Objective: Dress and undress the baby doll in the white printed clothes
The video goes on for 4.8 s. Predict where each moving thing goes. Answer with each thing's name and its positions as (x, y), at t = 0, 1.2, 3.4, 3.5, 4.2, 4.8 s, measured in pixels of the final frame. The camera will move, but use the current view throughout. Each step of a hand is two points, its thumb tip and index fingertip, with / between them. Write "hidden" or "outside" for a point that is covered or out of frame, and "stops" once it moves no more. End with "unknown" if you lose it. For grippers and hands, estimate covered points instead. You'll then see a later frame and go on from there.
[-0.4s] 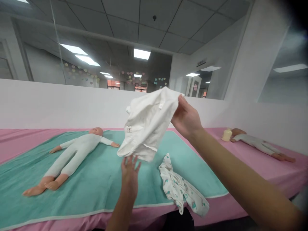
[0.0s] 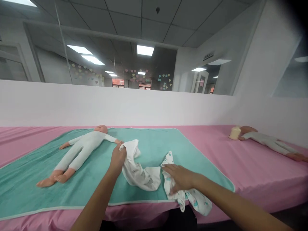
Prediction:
white printed baby shirt: hidden (140, 153) (150, 153) (148, 152) (146, 149) (146, 148)

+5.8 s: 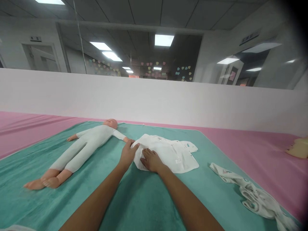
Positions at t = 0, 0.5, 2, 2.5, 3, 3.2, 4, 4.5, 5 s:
left hand: (138, 143)/(137, 142) (132, 144)/(132, 140) (132, 150)/(133, 148) (141, 151)/(141, 148) (141, 147)/(142, 147) (136, 145)/(137, 141) (127, 150)/(129, 144) (151, 160)/(155, 155) (153, 162)/(153, 156)
right hand: (141, 159)/(142, 151) (142, 154)/(141, 151) (145, 152)/(148, 146) (143, 157)/(142, 151) (142, 157)/(143, 147) (143, 156)/(146, 146) (165, 150)/(167, 147) (165, 147)/(168, 142) (163, 147)/(165, 143)

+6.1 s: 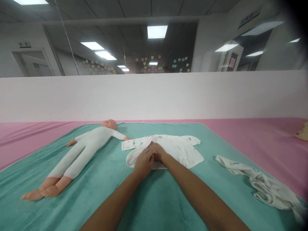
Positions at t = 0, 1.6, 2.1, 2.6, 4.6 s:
white printed baby shirt: (166, 151) (169, 151) (169, 151) (169, 151) (152, 153)
baby doll with white body: (94, 141) (94, 141) (96, 139) (92, 128) (178, 145)
right hand: (149, 151)/(149, 143) (112, 149)/(112, 149) (103, 134)/(105, 132) (98, 128)/(106, 117) (187, 142)/(183, 142)

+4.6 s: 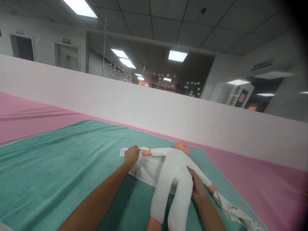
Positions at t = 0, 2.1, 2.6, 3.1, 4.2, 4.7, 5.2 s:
white printed baby shirt: (147, 167) (179, 177) (179, 177) (168, 177) (175, 170) (167, 164) (163, 161)
baby doll with white body: (176, 167) (159, 166) (163, 164) (159, 162) (155, 158) (156, 164) (158, 171)
left hand: (139, 149)/(139, 151) (165, 158)/(163, 150) (184, 172)/(186, 162) (184, 158)/(184, 157) (178, 159)/(177, 159) unknown

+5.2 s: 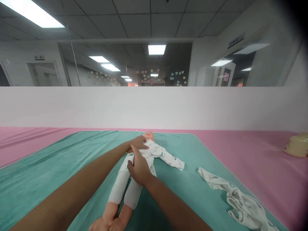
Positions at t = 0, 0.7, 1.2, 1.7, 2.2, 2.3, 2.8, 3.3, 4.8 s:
white printed baby shirt: (152, 154) (143, 155) (143, 154) (144, 154) (142, 156) (142, 157) (142, 157) (144, 162) (144, 163)
left hand: (148, 145)/(145, 143) (124, 158)/(124, 160) (124, 175)/(130, 158) (124, 169)/(131, 162) (120, 165)/(126, 162) (122, 167)/(127, 163) (127, 172)/(133, 172) (113, 156)/(114, 152) (108, 157)/(107, 154)
right hand: (132, 162)/(130, 145) (142, 167)/(146, 165) (144, 170)/(143, 160) (151, 168)/(144, 160) (142, 175)/(138, 177) (143, 172)/(141, 174) (151, 170)/(143, 172) (166, 157)/(167, 155) (179, 158)/(178, 152)

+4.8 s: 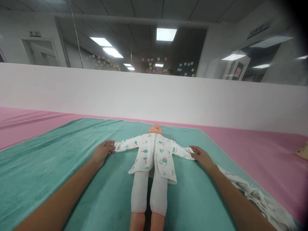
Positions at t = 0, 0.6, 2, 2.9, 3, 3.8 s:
white printed baby pants: (253, 196) (253, 196) (253, 196) (253, 196) (253, 196) outside
baby doll with white body: (153, 160) (153, 160) (152, 162) (154, 163) (155, 163) (156, 171)
left hand: (117, 146)/(116, 143) (110, 139)/(109, 138) (139, 171)/(141, 170) (140, 179)/(131, 177) (144, 176)/(132, 176) (158, 212)/(146, 217)
right hand: (192, 153)/(190, 147) (196, 152)/(195, 144) (158, 180)/(160, 152) (163, 166)/(158, 155) (163, 167)/(158, 156) outside/(266, 211)

